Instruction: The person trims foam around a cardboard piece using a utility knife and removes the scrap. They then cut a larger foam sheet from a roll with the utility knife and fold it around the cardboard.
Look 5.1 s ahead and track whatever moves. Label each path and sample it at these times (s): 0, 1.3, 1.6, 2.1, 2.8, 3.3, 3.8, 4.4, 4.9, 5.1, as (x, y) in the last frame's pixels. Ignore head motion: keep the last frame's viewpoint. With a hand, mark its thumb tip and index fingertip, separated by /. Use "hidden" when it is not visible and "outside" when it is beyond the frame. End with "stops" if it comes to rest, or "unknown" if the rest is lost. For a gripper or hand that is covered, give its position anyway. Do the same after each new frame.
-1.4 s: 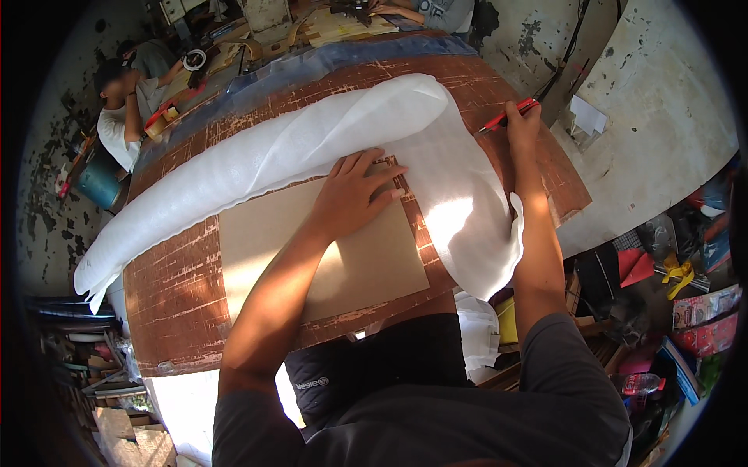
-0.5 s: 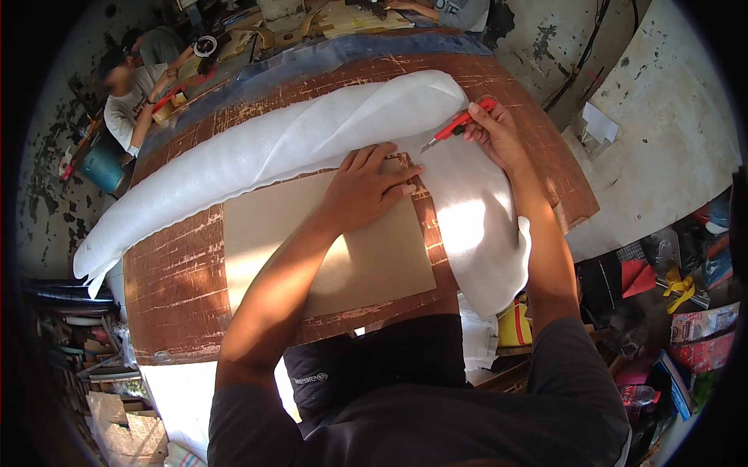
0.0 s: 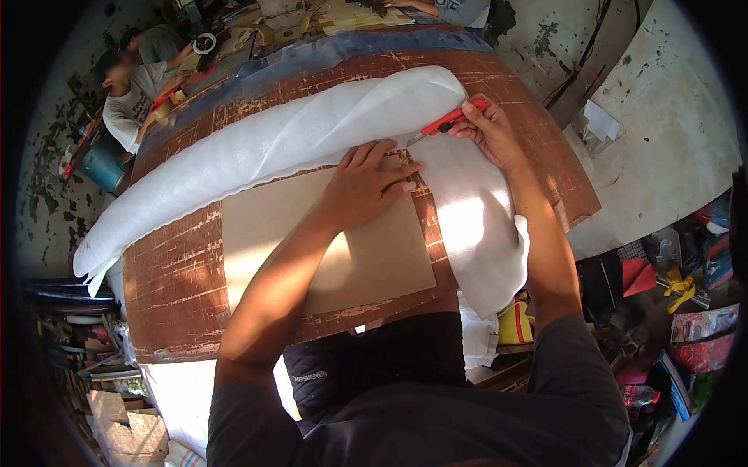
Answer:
red utility knife: (448, 120) (448, 122) (450, 121) (456, 119) (468, 118) (475, 116) (485, 117) (498, 116) (494, 112) (494, 111)
right hand: (467, 101)/(463, 106) (464, 103)/(462, 106) (466, 103)/(464, 106) (473, 101)/(472, 105) (482, 100)/(479, 107) (488, 100)/(485, 107) (499, 99)/(493, 107) (511, 98)/(507, 106) (500, 96)/(506, 92) (500, 93)/(507, 92)

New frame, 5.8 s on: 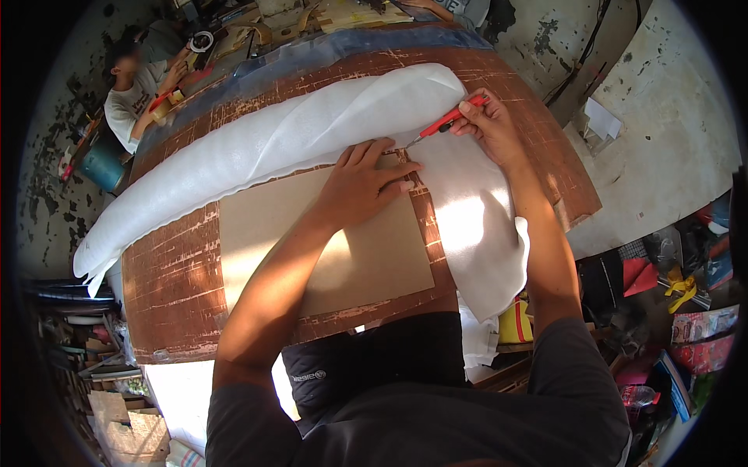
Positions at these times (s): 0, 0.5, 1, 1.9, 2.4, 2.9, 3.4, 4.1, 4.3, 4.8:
red utility knife: (445, 120) (446, 121) (468, 115) (506, 115) (518, 115) (520, 97) (517, 102) (505, 102) (499, 104) (492, 108)
right hand: (463, 102)/(465, 102) (462, 101)/(465, 102) (477, 95)/(484, 99) (517, 92)/(525, 94) (534, 96)/(539, 102) (545, 99)/(538, 100) (543, 101)/(531, 106) (533, 99)/(521, 101) (521, 98)/(514, 101) (507, 107)/(510, 108)

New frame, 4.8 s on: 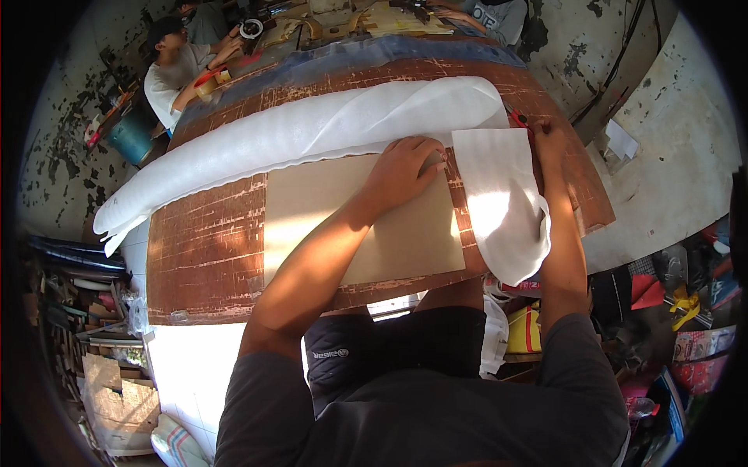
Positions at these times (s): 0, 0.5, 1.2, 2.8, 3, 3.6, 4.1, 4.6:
large white foam sheet: (302, 128) (302, 128) (302, 128) (260, 130) (273, 116) (317, 241) (303, 241) (269, 249)
white foam offcut: (500, 202) (500, 202) (502, 282) hidden hidden hidden hidden hidden
left hand: (439, 168)/(440, 152) (439, 166)/(439, 152) (434, 161)/(436, 151) (374, 126)/(382, 117) (377, 110)/(393, 92) (448, 326)/(460, 311) (451, 376)/(461, 361) (363, 318)/(348, 288)
right hand: (535, 122)/(538, 123) (536, 101)/(531, 110) (565, 260)/(563, 259) (511, 321)/(506, 326) (548, 309)/(544, 308) (517, 334)/(523, 283) (478, 241)/(453, 179) (545, 188)/(531, 165)

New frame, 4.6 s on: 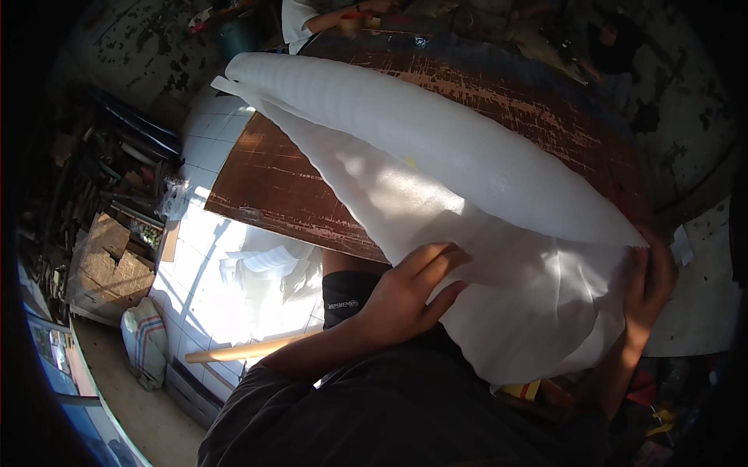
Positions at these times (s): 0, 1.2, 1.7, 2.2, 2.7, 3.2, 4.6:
large white foam sheet: (450, 187) (458, 161) (412, 124) (415, 110) (429, 100) (456, 74) (459, 131)
left hand: (455, 290)/(459, 258) (208, 48)/(199, 39) (265, 43)/(265, 27) (341, 36)/(358, 5) (439, 48)/(435, 38) outside unknown
right hand: (639, 246)/(634, 225) (715, 215)/(724, 185) (591, 288)/(603, 251) (508, 202)/(530, 145) (493, 174)/(525, 133) (537, 149)/(584, 154) unknown

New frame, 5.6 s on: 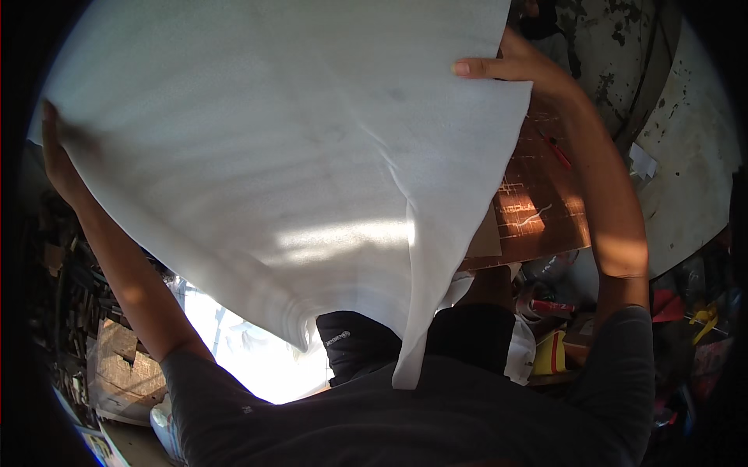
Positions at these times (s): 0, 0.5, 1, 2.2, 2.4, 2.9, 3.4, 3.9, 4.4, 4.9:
large white foam sheet: (316, 152) (305, 158) (309, 151) (328, 148) (302, 160) (315, 175) (312, 177) (253, 98) (288, 134) (275, 161)
left hand: (53, 121)/(62, 101) (52, 131)/(66, 110) (87, 113)/(107, 99) (157, 191)/(165, 185) (179, 226)/(186, 221) (179, 255)/(189, 238) (238, 229)/(249, 214) (138, 165)/(156, 125) (140, 251)/(173, 197) (242, 216)/(257, 210)
right hand: (455, 72)/(456, 19) (466, 49)/outside (462, 58)/(463, 25) (562, 119)/(526, 93) (526, 153)/(494, 123) (413, 212)/(418, 159) (416, 217)/(396, 196) (430, 12)/outside (405, 122)/(352, 87) (314, 60)/(307, 45)

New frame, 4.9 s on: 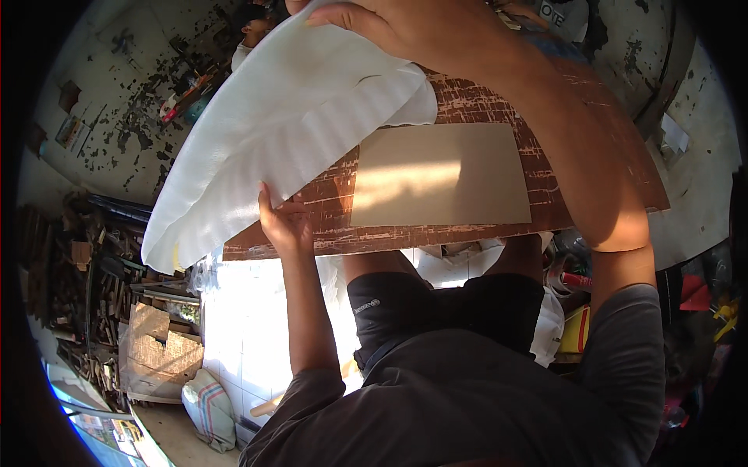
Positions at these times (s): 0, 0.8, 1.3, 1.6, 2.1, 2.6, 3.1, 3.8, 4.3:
large white foam sheet: (286, 128) (345, 165) (344, 173) (352, 175) (329, 157) (338, 166) (359, 188) (366, 192) (370, 193)
left hand: (261, 187)/(277, 180) (265, 276)/(273, 262) (344, 266)/(353, 234) (359, 245)/(360, 231) (267, 258)/(287, 238) (315, 252)/(334, 237) (374, 258)/(377, 250) stops
right hand: (305, 19)/(296, 5) (426, 218)/(402, 191) (407, 253)/(395, 235) (434, 246)/(434, 220) (469, 189)/(473, 148) (483, 96)/(464, 78) (498, 107)/(486, 85) (459, 167)/(486, 142) (492, 155)/(495, 138)

